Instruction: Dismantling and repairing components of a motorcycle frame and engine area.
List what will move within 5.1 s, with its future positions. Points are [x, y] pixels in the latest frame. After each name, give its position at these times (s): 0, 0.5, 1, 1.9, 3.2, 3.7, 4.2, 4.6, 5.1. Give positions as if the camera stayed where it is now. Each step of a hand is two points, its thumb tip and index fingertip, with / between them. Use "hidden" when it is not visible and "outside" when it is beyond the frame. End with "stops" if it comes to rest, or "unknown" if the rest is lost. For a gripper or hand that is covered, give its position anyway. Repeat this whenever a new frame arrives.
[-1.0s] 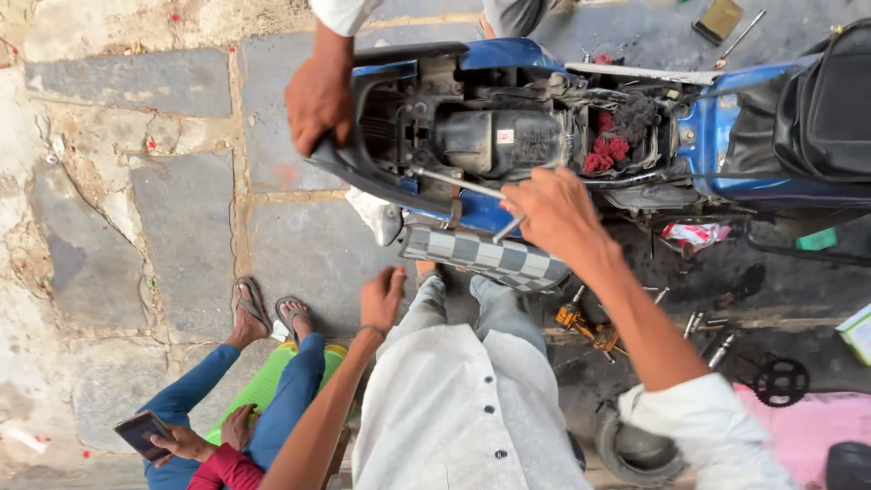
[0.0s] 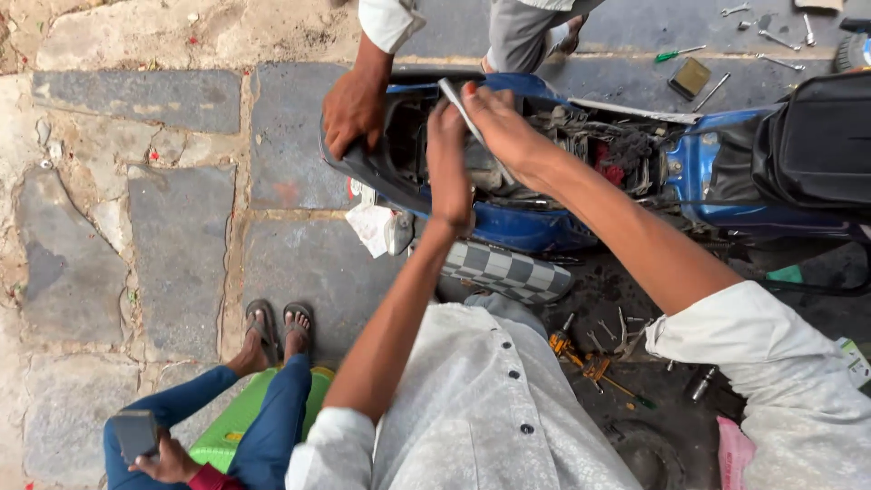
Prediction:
metal T-handle socket wrench: [467, 118] [431, 126] [480, 142] [442, 91] [451, 142] [471, 128] [455, 119] [445, 132] [461, 152]
left hand: [453, 115]/[460, 95] [476, 103]/[479, 77] [507, 79]/[500, 103] [469, 82]/[465, 86] [476, 74]/[472, 75] [487, 100]/[475, 57] [486, 63]/[467, 89] [502, 71]/[481, 89] [523, 94]/[514, 101]
right hand: [460, 97]/[464, 114] [581, 149]/[577, 148] [613, 262]/[619, 258] [607, 276]/[615, 271] [611, 293]/[631, 288] [614, 301]/[632, 297] [602, 286]/[621, 279] [592, 263]/[614, 252] [521, 130]/[532, 97]

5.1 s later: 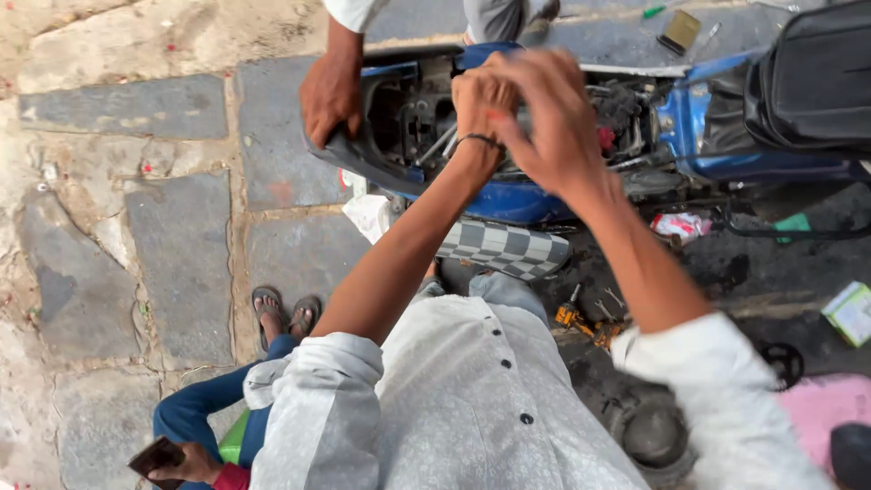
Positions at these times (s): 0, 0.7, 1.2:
left hand: [499, 76]/[491, 84] [486, 103]/[481, 78] [462, 121]/[465, 90]
right hand: [494, 110]/[501, 75] [379, 128]/[414, 106] [368, 96]/[411, 86]

